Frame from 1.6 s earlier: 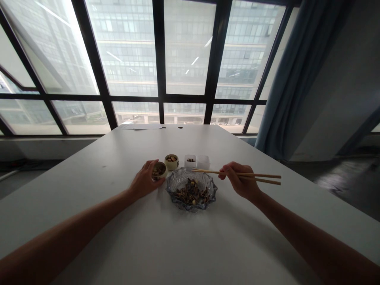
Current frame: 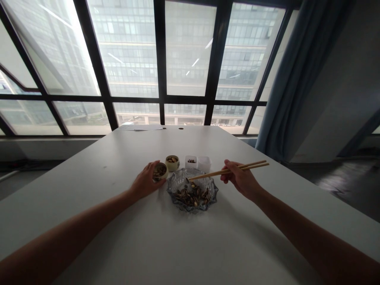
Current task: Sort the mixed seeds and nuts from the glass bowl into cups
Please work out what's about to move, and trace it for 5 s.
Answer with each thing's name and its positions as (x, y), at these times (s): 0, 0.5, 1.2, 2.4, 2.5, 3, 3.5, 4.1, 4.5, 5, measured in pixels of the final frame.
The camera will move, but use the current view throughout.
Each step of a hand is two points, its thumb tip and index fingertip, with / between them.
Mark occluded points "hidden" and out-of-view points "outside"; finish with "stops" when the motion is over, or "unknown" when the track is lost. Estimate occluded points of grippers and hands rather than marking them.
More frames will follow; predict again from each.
pair of wooden chopsticks: (229, 171) (231, 175) (231, 174) (220, 154) (229, 162) (232, 182) (228, 172) (202, 151) (221, 155) (224, 180)
left hand: (164, 178)/(160, 161) (164, 178)/(161, 161) (164, 178)/(161, 161) (162, 175)/(152, 157) (162, 174)/(152, 157) (161, 173)/(152, 159) (161, 173)/(154, 160) stops
right hand: (223, 160)/(222, 170) (222, 165)/(221, 176) (221, 165)/(221, 177) (212, 145)/(209, 155) (220, 152)/(217, 163) (215, 177)/(220, 190) (225, 161)/(222, 171) (194, 143)/(194, 153) (210, 146)/(209, 157) (210, 176)/(212, 185)

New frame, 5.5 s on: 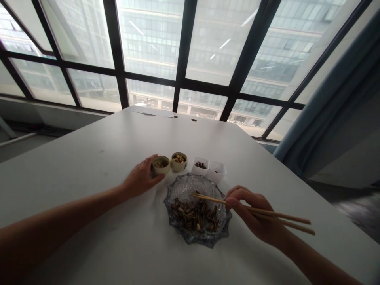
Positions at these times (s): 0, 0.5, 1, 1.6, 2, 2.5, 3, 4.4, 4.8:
pair of wooden chopsticks: (252, 210) (264, 205) (258, 198) (242, 187) (243, 217) (255, 208) (250, 209) (250, 199) (251, 190)
right hand: (229, 198)/(229, 210) (240, 192)/(239, 208) (238, 187)/(237, 204) (239, 174)/(236, 185) (233, 219)/(230, 218) (234, 197)/(232, 209) (228, 198)/(228, 211) (228, 190)/(230, 205) (241, 176)/(233, 189)

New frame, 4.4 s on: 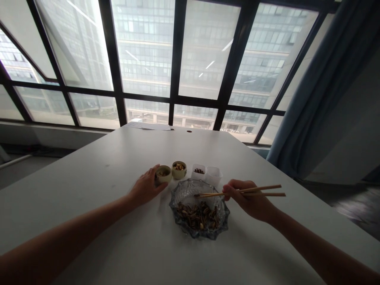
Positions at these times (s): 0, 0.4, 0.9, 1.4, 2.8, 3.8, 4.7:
pair of wooden chopsticks: (240, 192) (240, 186) (250, 188) (246, 196) (248, 207) (239, 203) (245, 187)
right hand: (222, 186)/(226, 201) (231, 175)/(228, 188) (235, 177)/(230, 180) (227, 190)/(232, 204) (225, 198)/(232, 216) (220, 198)/(223, 211) (228, 179)/(228, 184)

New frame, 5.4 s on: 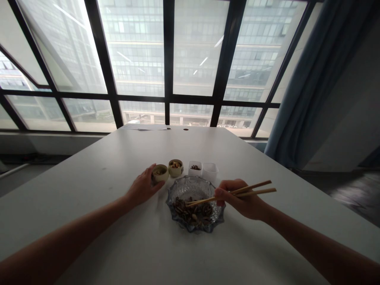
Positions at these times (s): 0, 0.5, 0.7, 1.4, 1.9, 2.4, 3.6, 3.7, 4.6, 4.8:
pair of wooden chopsticks: (232, 195) (229, 197) (231, 193) (244, 191) (246, 172) (241, 185) (229, 195) (229, 196) (234, 197) (234, 197)
right hand: (214, 190)/(219, 203) (213, 192)/(217, 206) (218, 186)/(218, 198) (228, 183)/(225, 189) (236, 161)/(231, 168) (227, 174)/(224, 188) (215, 188)/(217, 201) (215, 189)/(217, 202) (224, 183)/(223, 202) (221, 185)/(222, 204)

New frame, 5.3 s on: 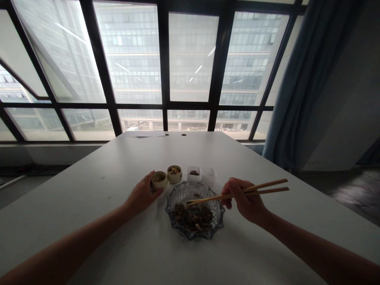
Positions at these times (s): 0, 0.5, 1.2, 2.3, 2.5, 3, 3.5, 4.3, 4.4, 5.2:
pair of wooden chopsticks: (237, 194) (234, 189) (237, 186) (232, 185) (228, 195) (232, 195) (232, 197) (227, 204) (229, 201) (225, 190)
right hand: (228, 180)/(224, 198) (230, 173)/(225, 189) (234, 169)/(227, 186) (229, 169)/(224, 185) (217, 184)/(216, 198) (222, 183)/(217, 199) (218, 188)/(219, 203) (211, 200)/(216, 214) (212, 196)/(215, 210) (220, 177)/(217, 191)

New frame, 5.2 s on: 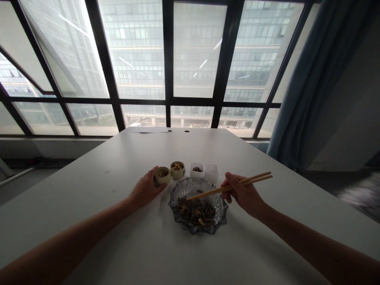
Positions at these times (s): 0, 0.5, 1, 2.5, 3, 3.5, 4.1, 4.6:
pair of wooden chopsticks: (230, 187) (246, 178) (249, 154) (232, 183) (229, 181) (229, 183) (229, 178) (227, 179)
round pale green cup: (163, 175) (162, 175) (163, 176) (161, 181) (162, 181) stops
left hand: (165, 183)/(160, 167) (165, 183)/(159, 167) (165, 183)/(160, 167) (167, 189)/(161, 169) (167, 191)/(163, 171) stops
right hand: (225, 174)/(222, 188) (236, 166)/(229, 176) (243, 141)/(231, 154) (214, 186)/(222, 196) (212, 180)/(221, 192) (212, 184)/(219, 195) (213, 177)/(219, 187) (211, 178)/(217, 189)

